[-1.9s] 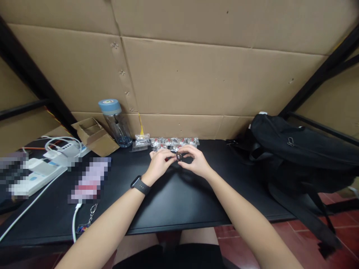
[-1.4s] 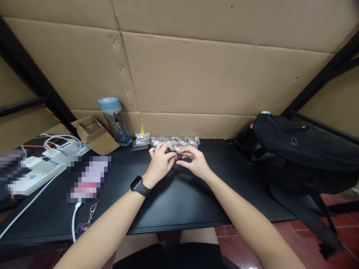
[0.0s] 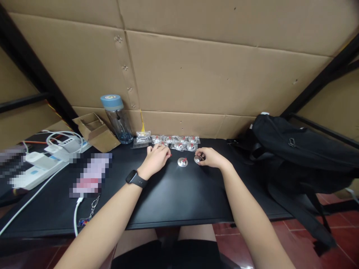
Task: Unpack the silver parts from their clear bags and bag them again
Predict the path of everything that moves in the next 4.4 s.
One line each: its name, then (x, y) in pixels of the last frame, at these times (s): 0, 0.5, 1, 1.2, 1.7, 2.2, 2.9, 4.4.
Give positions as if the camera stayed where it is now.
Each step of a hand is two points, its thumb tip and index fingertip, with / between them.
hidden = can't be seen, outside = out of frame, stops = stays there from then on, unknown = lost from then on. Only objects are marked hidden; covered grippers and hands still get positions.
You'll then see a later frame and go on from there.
round silver metal disc: (199, 158) (190, 154) (181, 151) (181, 151) (182, 153) (181, 155) (190, 168) (190, 168)
left hand: (169, 155)/(168, 157) (177, 155)/(176, 154) (176, 152)/(177, 153) (176, 153)/(177, 154) (177, 153)/(177, 154) (175, 152)/(175, 152) (166, 157)/(167, 157) (147, 152)/(148, 148)
right hand: (200, 163)/(196, 157) (190, 160)/(187, 151) (179, 160)/(181, 150) (179, 160)/(180, 152) (180, 156)/(180, 157) (183, 157)/(183, 159) (195, 160)/(196, 162) (199, 164)/(193, 157)

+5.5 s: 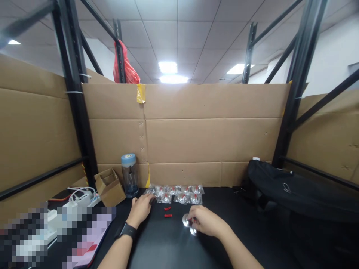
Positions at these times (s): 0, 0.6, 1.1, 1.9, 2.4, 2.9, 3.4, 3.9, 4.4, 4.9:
round silver metal disc: (187, 220) (187, 220) (187, 220) hidden hidden (179, 211) (180, 205) (180, 204) (179, 204) hidden
round silver metal disc: (194, 229) (194, 229) (194, 225) (190, 226) (187, 226) (189, 211) (186, 204) (187, 206) (189, 207) (199, 216)
small clear plastic bag: (150, 192) (146, 189) (157, 186) (185, 218) (181, 225) (183, 220) (183, 219) (183, 219) (181, 213) (182, 213)
left hand: (146, 205)/(155, 198) (147, 197)/(151, 196) (159, 196)/(163, 196) (186, 217)/(189, 206) (184, 221)/(186, 210) (177, 208)/(182, 208) (179, 205)/(178, 205) (180, 206)/(179, 205) (180, 208)/(180, 204) (181, 232)/(187, 231)
right hand: (196, 227)/(188, 226) (193, 222)/(188, 223) (195, 218)/(189, 221) (187, 213)/(184, 217) (182, 219)/(181, 224) (190, 207)/(188, 210) (183, 208)/(183, 201) (181, 214)/(183, 199) (183, 213)/(182, 198) (198, 226)/(194, 220)

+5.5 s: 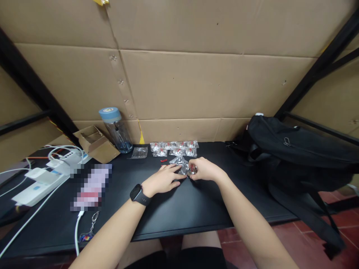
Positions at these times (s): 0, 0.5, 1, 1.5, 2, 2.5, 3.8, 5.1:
round silver metal disc: (192, 170) (187, 170) (185, 163) hidden hidden hidden hidden hidden
round silver metal disc: hidden hidden hidden hidden hidden hidden (193, 153) (185, 159)
small clear plastic bag: (180, 164) (180, 164) (182, 166) (184, 169) (183, 161) (183, 166) (183, 154) (183, 154)
small red strip: hidden hidden hidden hidden hidden hidden (165, 166) (178, 162)
left hand: (178, 183)/(187, 177) (178, 184)/(187, 178) (177, 184)/(188, 179) (178, 179)/(182, 173) (177, 165)/(176, 167) (176, 167)/(179, 165) (166, 167)/(166, 160) (178, 162)/(178, 164)
right hand: (193, 177)/(191, 171) (190, 176)/(187, 170) (184, 168)/(184, 160) (188, 164)/(185, 163) (189, 163)/(190, 164) (189, 166)/(183, 162) (190, 155)/(190, 150) (180, 169)/(181, 157)

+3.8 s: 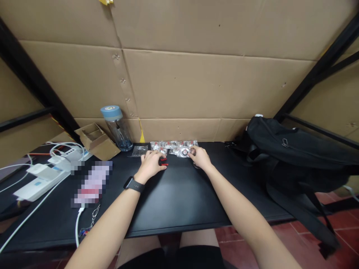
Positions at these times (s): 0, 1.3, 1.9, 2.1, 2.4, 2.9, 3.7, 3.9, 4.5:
round silver metal disc: (192, 152) (185, 158) (184, 158) (184, 158) (182, 157) (184, 158) (182, 168) (184, 171) (184, 171)
small red strip: (164, 164) (177, 161) (178, 158) (179, 159) (180, 159) (179, 160) (183, 166) (185, 170) (185, 170)
left hand: (165, 166)/(166, 159) (178, 161)/(178, 163) (176, 160)/(177, 160) (176, 160)/(177, 159) (177, 160)/(177, 160) (179, 165)/(181, 153) (177, 172)/(178, 158) (165, 161)/(165, 158) (170, 159)/(170, 160)
right hand: (190, 154)/(190, 150) (180, 167)/(181, 156) (180, 168)/(182, 157) (181, 166)/(184, 157) (183, 160)/(182, 161) (183, 162)/(183, 164) (185, 164)/(187, 166) (195, 164)/(193, 162) (200, 172)/(194, 166)

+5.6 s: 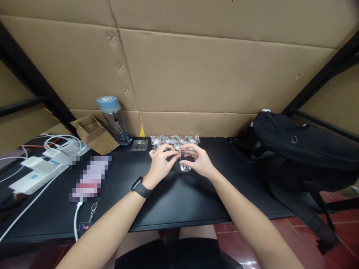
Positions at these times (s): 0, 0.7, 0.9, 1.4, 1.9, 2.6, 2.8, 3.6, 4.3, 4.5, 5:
round silver metal disc: (185, 167) (185, 167) (185, 167) (185, 167) (185, 167) (185, 167) (185, 167) (188, 167) (192, 153) (191, 154) (189, 154)
round silver metal disc: (183, 154) (182, 156) (181, 156) (181, 154) (175, 162) (175, 165) (175, 165) (178, 165) (177, 150) stops
small clear plastic bag: (140, 145) (140, 145) (140, 145) (140, 145) (140, 145) (157, 146) (161, 146) (176, 154) stops
small red strip: (179, 154) (179, 156) (178, 156) (177, 159) (177, 162) (175, 165) (175, 165) hidden hidden hidden hidden
left hand: (178, 155)/(179, 155) (175, 157)/(177, 158) (174, 156)/(176, 157) (176, 157)/(180, 152) (177, 165)/(179, 159) (146, 151)/(149, 151) (163, 152)/(166, 153) (177, 163)/(178, 165) (174, 151)/(173, 151) (175, 152)/(175, 153) (176, 153)/(175, 154)
right hand: (181, 165)/(182, 150) (179, 166)/(180, 152) (180, 162)/(182, 152) (182, 157)/(181, 160) (180, 160)/(180, 161) (188, 169)/(187, 166) (189, 167)/(187, 166) (191, 165)/(191, 166) (186, 150)/(186, 152) (184, 151)/(185, 152) (183, 153)/(183, 154)

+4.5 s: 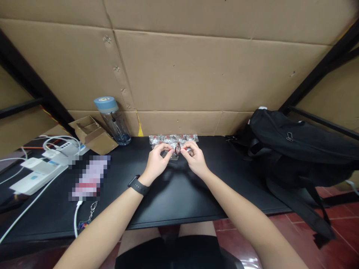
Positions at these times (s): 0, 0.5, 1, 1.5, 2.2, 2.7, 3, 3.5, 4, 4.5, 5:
round silver metal disc: (188, 152) (186, 152) (185, 153) (188, 155) (190, 158) (183, 159) (180, 153) hidden hidden hidden hidden
small clear plastic bag: (174, 155) (175, 154) (176, 154) (178, 155) (179, 156) (178, 156) (179, 160) (181, 161) (175, 152) (174, 157) (174, 155)
left hand: (173, 151)/(172, 151) (174, 151)/(173, 152) (173, 151)/(173, 151) (170, 161)/(175, 161) (179, 171)/(186, 167) (177, 173)/(185, 169) (174, 173)/(183, 172) (175, 163)/(175, 161) (169, 157)/(168, 156) (164, 160)/(173, 156) (166, 153)/(167, 154)
right hand: (181, 149)/(182, 151) (180, 151)/(181, 152) (178, 155)/(177, 145) (185, 162)/(181, 152) (188, 168)/(190, 161) (186, 161)/(185, 158) (182, 157)/(184, 152) (185, 158)/(182, 155) (182, 155)/(183, 152) (182, 162)/(175, 157) (181, 154)/(177, 149)

